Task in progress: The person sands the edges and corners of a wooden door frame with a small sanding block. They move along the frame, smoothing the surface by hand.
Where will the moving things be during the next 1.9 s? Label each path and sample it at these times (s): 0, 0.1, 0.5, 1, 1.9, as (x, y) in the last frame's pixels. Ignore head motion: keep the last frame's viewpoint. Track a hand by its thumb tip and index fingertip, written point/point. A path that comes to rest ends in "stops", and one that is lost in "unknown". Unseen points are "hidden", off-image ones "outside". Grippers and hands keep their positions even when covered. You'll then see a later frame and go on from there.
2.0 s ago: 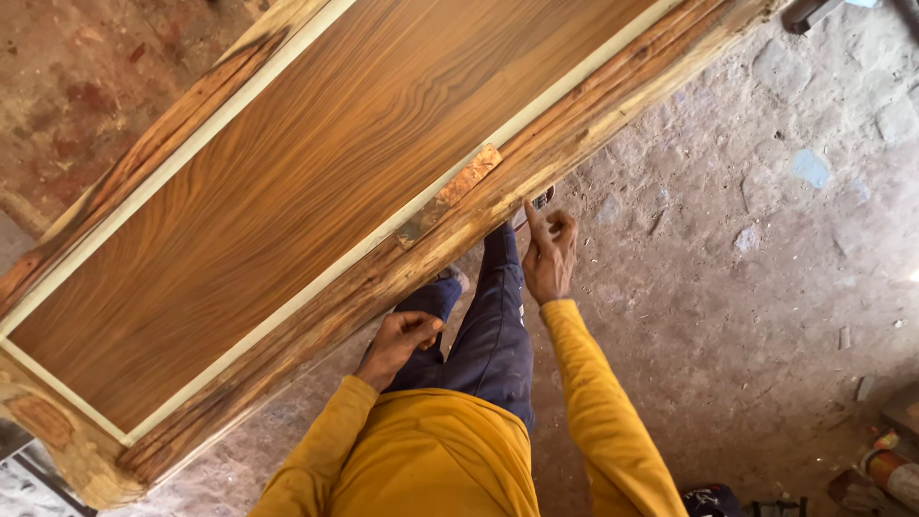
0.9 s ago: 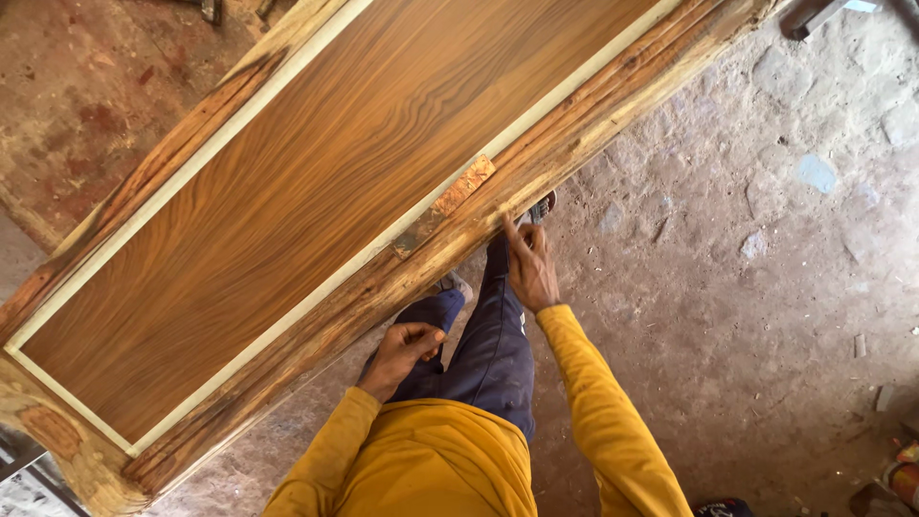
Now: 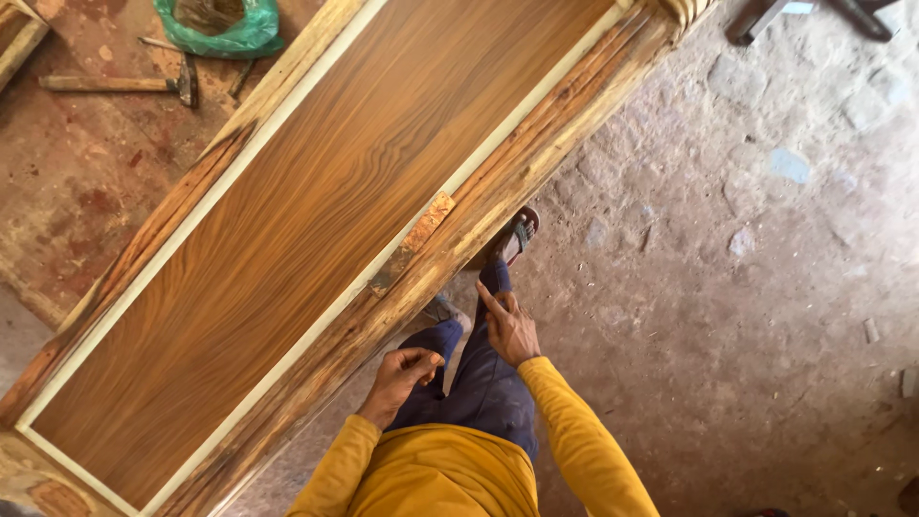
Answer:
left hand: (441, 357)/(438, 371) (442, 357)/(440, 370) (441, 373)/(452, 377) (484, 505)/(437, 467) outside
right hand: (492, 316)/(483, 283) (492, 326)/(483, 291) (492, 365)/(482, 337) (491, 439)/(465, 410) (581, 460)/(556, 459)

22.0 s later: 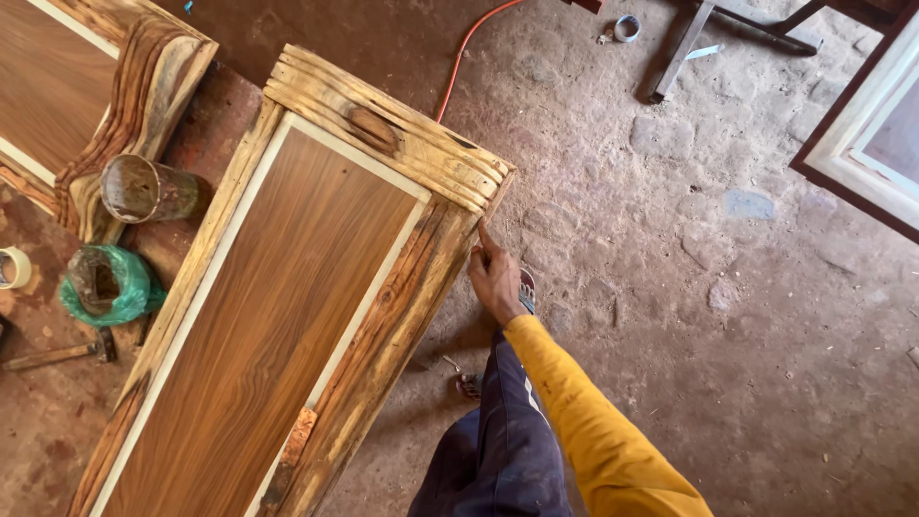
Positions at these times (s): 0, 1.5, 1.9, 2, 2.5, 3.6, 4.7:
flat metal scraper with orange end: (290, 457) (290, 457) (290, 457) (290, 457) (290, 457) (346, 270) (424, 210)
right hand: (482, 249)/(487, 218) (454, 254)/(440, 223) (476, 259)/(465, 224) (476, 261)/(464, 220) (434, 305)/(426, 278) (461, 322)/(454, 291) (598, 290)/(598, 278)

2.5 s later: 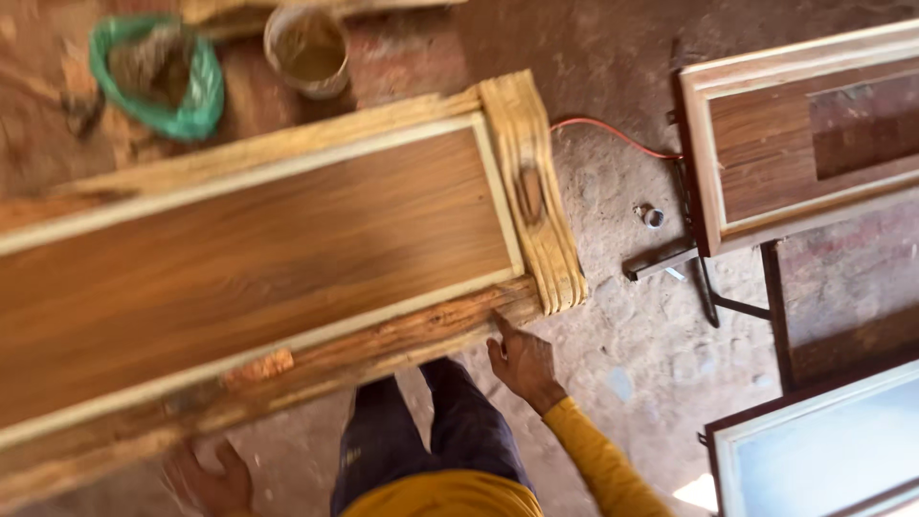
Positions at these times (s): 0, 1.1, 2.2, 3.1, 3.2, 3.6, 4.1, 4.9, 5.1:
flat metal scraper with orange end: (233, 379) (465, 279) (536, 271) (552, 275) (544, 281) (534, 278) (538, 273) (535, 264) (544, 264)
left hand: (219, 441)/(194, 434) (484, 309)/(488, 299) (534, 275)/(525, 271) (548, 279)/(540, 276) (540, 283)/(530, 282) (532, 283)/(521, 281) (535, 280)/(525, 278) (530, 268)/(524, 264) (539, 268)/(532, 262)
right hand: (493, 348)/(495, 319) (512, 381)/(517, 350) (588, 410)/(586, 397) stops

